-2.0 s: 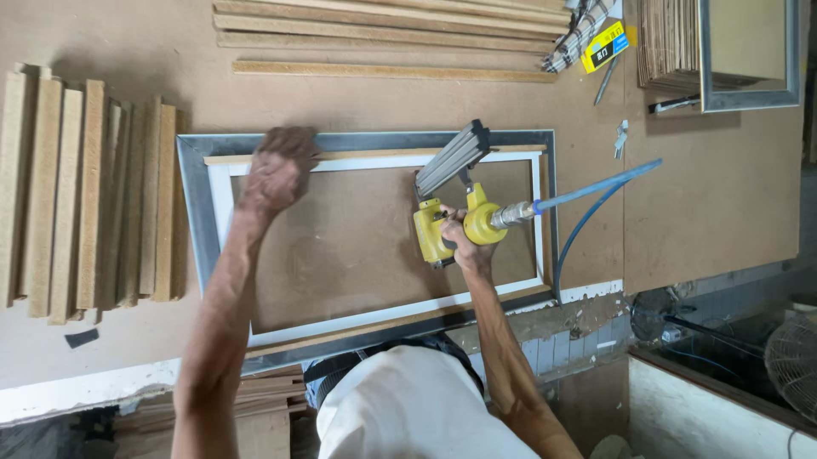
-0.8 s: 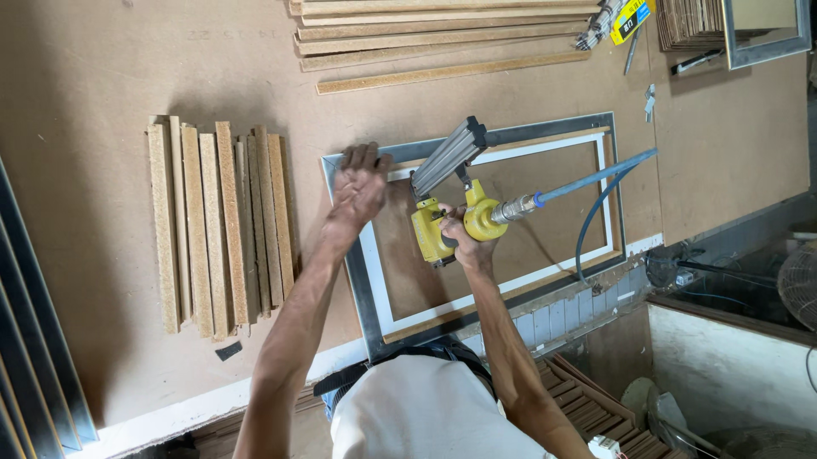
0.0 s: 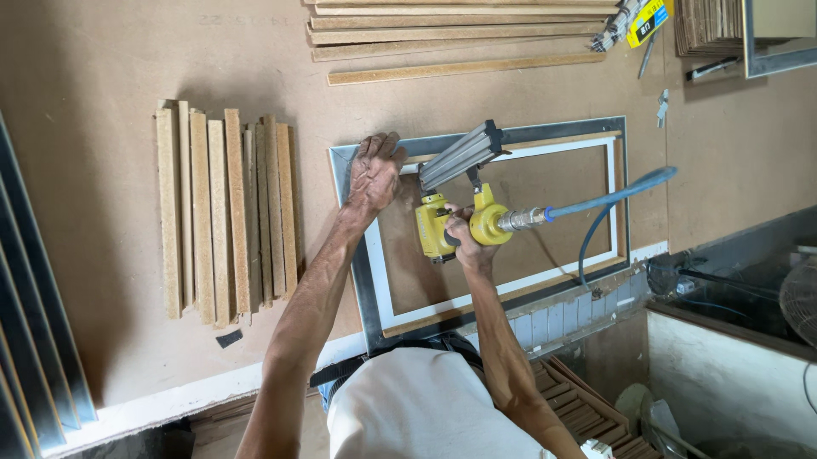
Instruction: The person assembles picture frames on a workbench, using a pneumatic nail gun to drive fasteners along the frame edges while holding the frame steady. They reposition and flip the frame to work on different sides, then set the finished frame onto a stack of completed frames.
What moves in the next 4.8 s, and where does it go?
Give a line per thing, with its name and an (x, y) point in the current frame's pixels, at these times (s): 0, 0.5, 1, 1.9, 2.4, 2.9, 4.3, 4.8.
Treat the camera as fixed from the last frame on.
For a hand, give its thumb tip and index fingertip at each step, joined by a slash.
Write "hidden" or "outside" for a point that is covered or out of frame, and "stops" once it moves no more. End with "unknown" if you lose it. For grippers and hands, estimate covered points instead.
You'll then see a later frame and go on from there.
yellow pneumatic nail gun: (457, 207) (477, 193) (446, 179) (429, 145) (408, 141) (404, 139) (417, 220) (500, 188)
grey picture frame with glass: (488, 226) (489, 209) (489, 209) (472, 204) (464, 206) stops
short wooden strip: (287, 208) (283, 207) (337, 243) (386, 249) (385, 267) (382, 268) (383, 281) (380, 263)
left hand: (398, 173)/(404, 150) (273, 215)/(265, 207) (302, 231)/(298, 222) (354, 222)/(345, 218) (359, 223)/(350, 220) (358, 222)/(350, 219) (371, 262)/(357, 259) (359, 255)/(348, 245)
right hand: (458, 224)/(465, 218) (487, 207)/(493, 193) (458, 207)/(464, 202) (448, 165)/(457, 164) (428, 156)/(438, 156) (427, 155)/(438, 153) (440, 235)/(449, 235) (516, 206)/(519, 201)

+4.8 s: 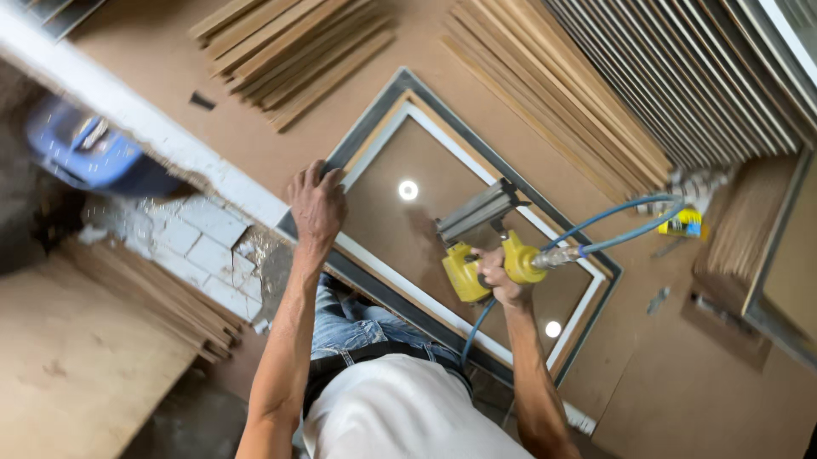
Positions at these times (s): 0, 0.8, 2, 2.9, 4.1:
yellow pneumatic nail gun: (486, 250) (635, 401) stops
grey picture frame with glass: (449, 237) (454, 242) outside outside hidden
short wooden strip: (360, 150) (347, 129) outside hidden hidden
left hand: (339, 194)/(339, 176) (346, 158)/(319, 140) outside unknown
right hand: (489, 270)/(494, 268) (613, 405)/(603, 404) outside (548, 149)/(550, 144) (780, 121)/(775, 123)

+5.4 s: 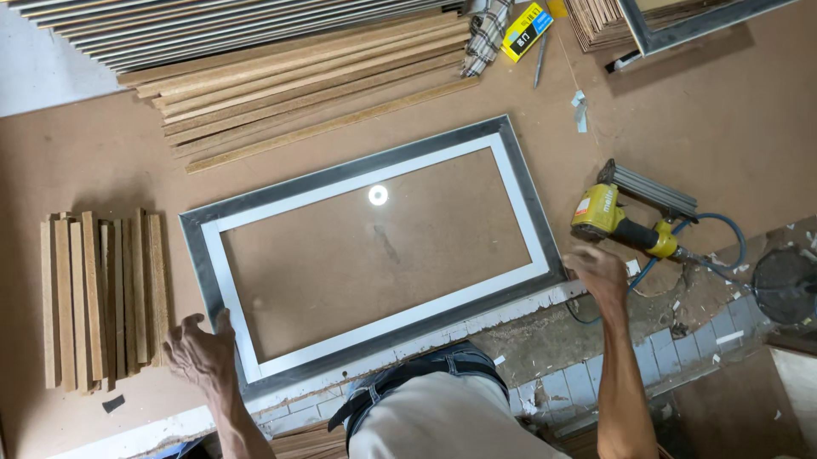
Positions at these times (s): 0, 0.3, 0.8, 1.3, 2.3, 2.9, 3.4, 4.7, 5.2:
yellow pneumatic nail gun: (629, 218) (625, 216) (642, 197) (615, 180) (582, 177) (497, 162) (499, 163) (382, 200) (264, 236)
grey picture frame with glass: (377, 252) (371, 248) (371, 248) (371, 248) (367, 255) (358, 270) (358, 271) (365, 261) (374, 260)
long wooden strip: (334, 125) (334, 125) (335, 138) (348, 191) (353, 194) (350, 200) (351, 202) (350, 185) (346, 187)
left hand: (224, 306)/(211, 326) (284, 200)/(282, 192) (330, 142)/(327, 131) (339, 201)/(341, 189) (445, 168)/(443, 159) (448, 169)/(449, 163) (446, 171)/(449, 165) (350, 194)/(350, 185) (281, 212)/(282, 199)
right hand: (569, 261)/(577, 254) (640, 230)/(635, 229) (658, 205)/(672, 195) (606, 200)/(622, 194) (592, 202)/(602, 192) (516, 191)/(522, 187) (520, 196)/(528, 192) (419, 223)/(423, 221) (335, 241)/(341, 229)

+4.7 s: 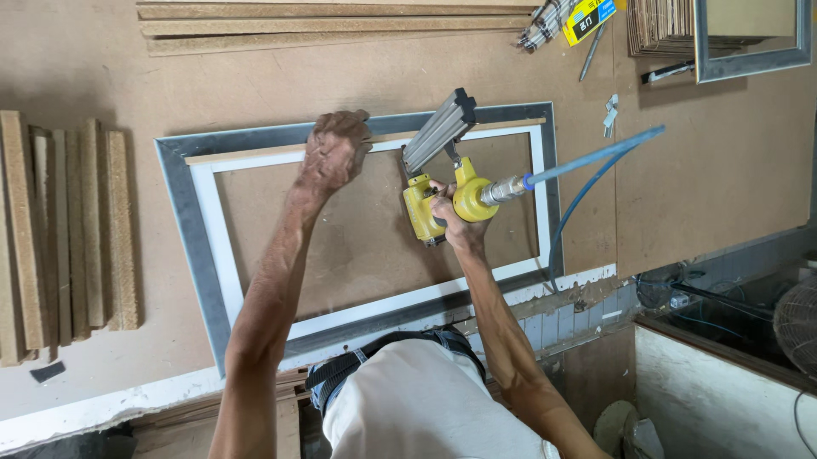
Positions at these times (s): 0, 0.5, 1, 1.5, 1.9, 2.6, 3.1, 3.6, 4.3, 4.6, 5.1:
yellow pneumatic nail gun: (444, 184) (344, 192) (349, 193) (375, 194) (359, 194) (356, 199) (377, 201) (390, 181) (356, 177) (343, 166) (264, 158)
grey picture frame with glass: (370, 229) (384, 232) (387, 231) (387, 223) (390, 230) (392, 231) (393, 229) (386, 217) (386, 217) (380, 227) (363, 226)
long wooden strip: (370, 140) (375, 142) (382, 137) (379, 134) (387, 138) (389, 138) (381, 138) (374, 128) stops
short wooden strip: (123, 229) (123, 229) (123, 229) (123, 229) (123, 229) (123, 229) (123, 229) (119, 211) (213, 260) (212, 271) (202, 289)
left hand: (360, 147)/(361, 137) (270, 151)/(274, 136) (285, 156)/(288, 137) (273, 146)/(280, 133) (269, 165)/(274, 142) (283, 162)/(285, 151) (262, 167)/(258, 152) (152, 215)/(138, 207) (221, 246)/(209, 236) (227, 244)/(221, 242) (238, 246)/(228, 246)
right hand: (438, 199)/(444, 199) (345, 205)/(355, 192) (353, 209)/(362, 200) (376, 208)/(388, 197) (355, 208)/(365, 197) (355, 216)/(368, 204) (380, 217)/(392, 205) (391, 196)/(401, 179) (359, 192)/(362, 185) (357, 183)/(361, 180) (290, 169)/(301, 167)

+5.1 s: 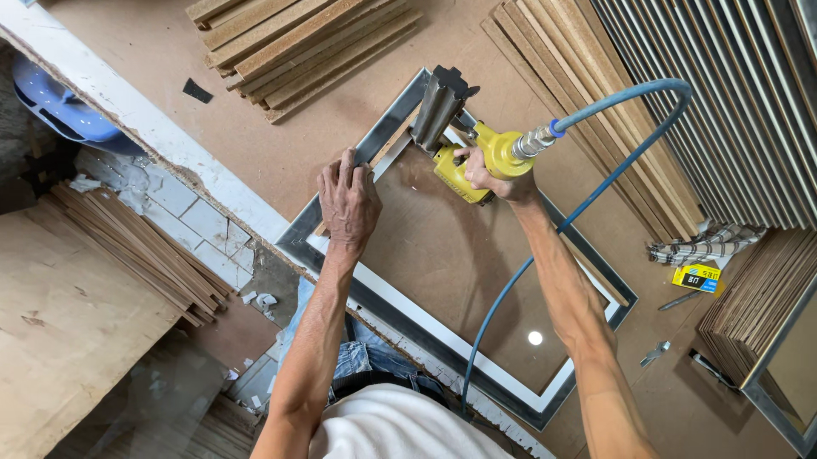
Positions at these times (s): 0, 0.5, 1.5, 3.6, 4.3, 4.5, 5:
yellow pneumatic nail gun: (466, 148) (466, 147) (406, 218) (586, 444) outside outside outside
grey picture frame with glass: (454, 252) (453, 251) (454, 254) (666, 313) (508, 314) stops
long wooden strip: (530, 204) (530, 204) (530, 204) (726, 450) (425, 367) stops
short wooden strip: (366, 172) (365, 173) (369, 165) outside (579, 380) stops
long wooden strip: (568, 138) (568, 138) (568, 138) (568, 138) (568, 138) (569, 165) (515, 185)
left hand: (368, 174)/(363, 167) (368, 176)/(364, 169) (346, 210)/(334, 197) (799, 334)/(804, 335) (585, 184)/(608, 181) (563, 152)/(591, 145) (509, 187)/(522, 180)
right hand: (471, 170)/(480, 176) (474, 173)/(482, 179) (412, 242)/(423, 251) (579, 444)/(588, 449) outside outside outside

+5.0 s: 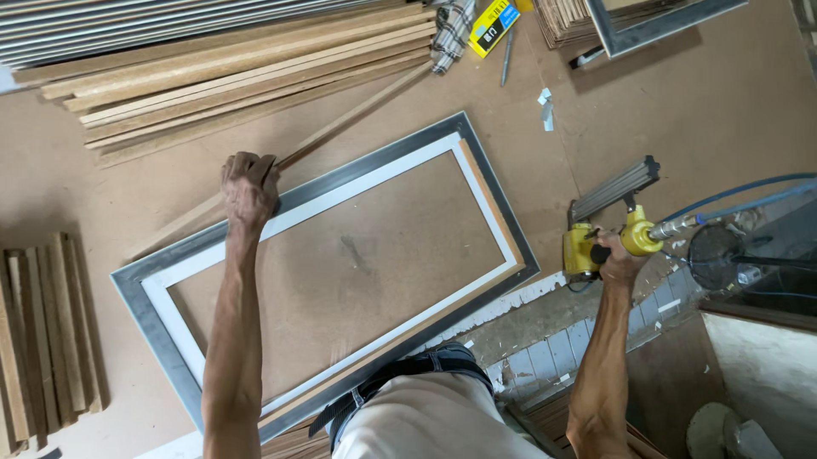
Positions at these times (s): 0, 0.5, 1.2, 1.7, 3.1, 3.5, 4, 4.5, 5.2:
yellow pneumatic nail gun: (606, 228) (605, 227) (606, 233) (580, 217) (462, 199) (399, 211) (402, 210) (344, 242) (312, 261)
grey picture frame with glass: (334, 277) (334, 277) (334, 277) (334, 268) (307, 272) (294, 289) (291, 290) (276, 305) (214, 313)
long wooden strip: (281, 163) (303, 207) (305, 212) (301, 220) (305, 225) (315, 207) (315, 206) (325, 192) (323, 197)
left hand: (280, 170)/(277, 156) (293, 220)/(291, 208) (366, 188)/(358, 174) (393, 178)/(390, 172) (400, 176)/(399, 168) (322, 207)/(319, 198) (326, 204)/(325, 197) (222, 246)/(222, 234) (232, 254)/(235, 234)
right hand: (608, 230)/(616, 229) (607, 233)/(623, 223) (605, 237)/(619, 230) (579, 238)/(593, 225) (464, 220)/(471, 215) (403, 231)/(405, 224) (407, 229)/(411, 229) (345, 261)/(347, 257) (318, 281)/(323, 273)

